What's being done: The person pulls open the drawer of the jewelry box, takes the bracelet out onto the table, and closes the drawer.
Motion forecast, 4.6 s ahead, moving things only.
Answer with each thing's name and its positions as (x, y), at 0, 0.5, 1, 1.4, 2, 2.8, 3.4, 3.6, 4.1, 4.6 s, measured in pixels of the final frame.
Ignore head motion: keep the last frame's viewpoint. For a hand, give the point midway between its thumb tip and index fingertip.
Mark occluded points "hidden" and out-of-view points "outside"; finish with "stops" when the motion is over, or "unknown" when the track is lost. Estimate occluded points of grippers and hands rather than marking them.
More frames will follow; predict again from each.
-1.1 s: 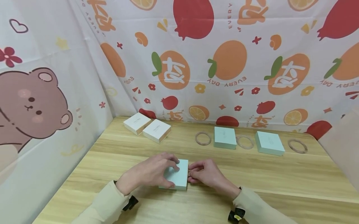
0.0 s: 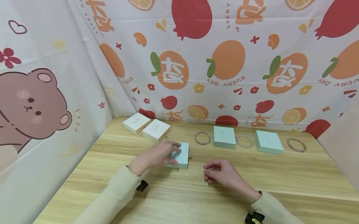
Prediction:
mint green jewelry box: (178, 155) (182, 140) (184, 134) stops
white jewelry box: (156, 130) (156, 130) (156, 130) (156, 130) (159, 131) (154, 146) (162, 166) (162, 166) (170, 172) (179, 173)
left hand: (170, 160) (175, 144) (177, 137) (178, 136) (158, 128) (142, 154) (153, 171) (154, 169) (162, 174) (172, 177)
right hand: (194, 171) (196, 171) (198, 171) (198, 171) (199, 171) (198, 173) (198, 173) (198, 173) (193, 174) (182, 173)

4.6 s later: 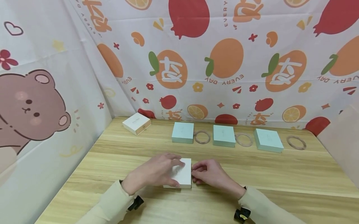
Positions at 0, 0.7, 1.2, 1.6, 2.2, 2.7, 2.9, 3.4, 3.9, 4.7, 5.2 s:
right hand: (181, 172) (181, 173) (182, 173) (183, 174) (185, 174) (187, 174) (188, 174) (191, 175) (194, 175) (197, 175) (199, 175)

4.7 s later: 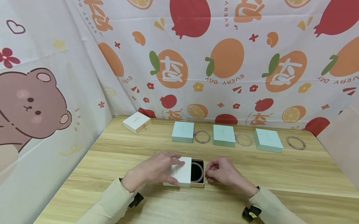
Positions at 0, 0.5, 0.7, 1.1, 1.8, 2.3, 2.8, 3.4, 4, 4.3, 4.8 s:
white jewelry box: (183, 172) (183, 172) (183, 172) (185, 172) (186, 172) (186, 172) (180, 172) (162, 172) (153, 170) stops
translucent bangle bracelet: (196, 172) (196, 172) (196, 172) (196, 172) (196, 172) (200, 173) (193, 173) (178, 151) (164, 135) stops
right hand: (197, 174) (199, 175) (200, 175) (202, 175) (203, 168) (193, 169) (191, 169) (178, 149) (160, 134) (154, 132) (152, 137)

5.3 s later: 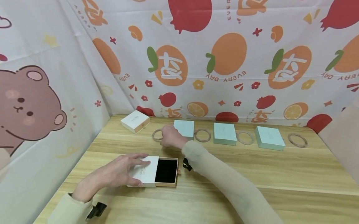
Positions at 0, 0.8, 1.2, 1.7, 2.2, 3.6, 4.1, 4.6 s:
white jewelry box: (153, 172) (153, 172) (153, 172) (164, 174) (184, 173) (183, 173) (182, 173) (177, 170)
left hand: (137, 175) (137, 175) (137, 175) (149, 177) (168, 176) (175, 177) (175, 177) (170, 174)
right hand: (155, 143) (152, 142) (160, 146) (189, 167) (198, 171) (190, 173) (186, 173) (185, 172)

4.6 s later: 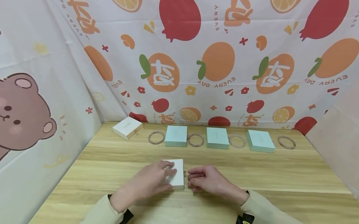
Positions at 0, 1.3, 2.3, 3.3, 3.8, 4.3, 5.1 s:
white jewelry box: (171, 174) (134, 146) (132, 146) (135, 133) stops
white jewelry box: (128, 128) (128, 128) hidden (98, 146) (98, 146) (106, 147) (146, 168)
left hand: (164, 179) (125, 144) unknown
right hand: (179, 177) (185, 179) (186, 180) (187, 181) (188, 181) (189, 181) (191, 181)

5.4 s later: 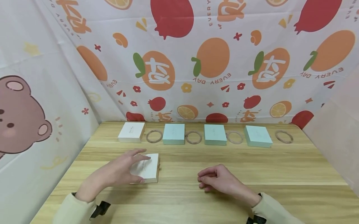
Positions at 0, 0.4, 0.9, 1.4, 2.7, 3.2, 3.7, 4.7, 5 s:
white jewelry box: (145, 167) (151, 168) (173, 171) (177, 172) stops
left hand: (138, 172) (143, 174) (165, 176) (170, 177) stops
right hand: (189, 178) (189, 178) (186, 175) (179, 171) (183, 172) (187, 172) (189, 172) (191, 173) (192, 173)

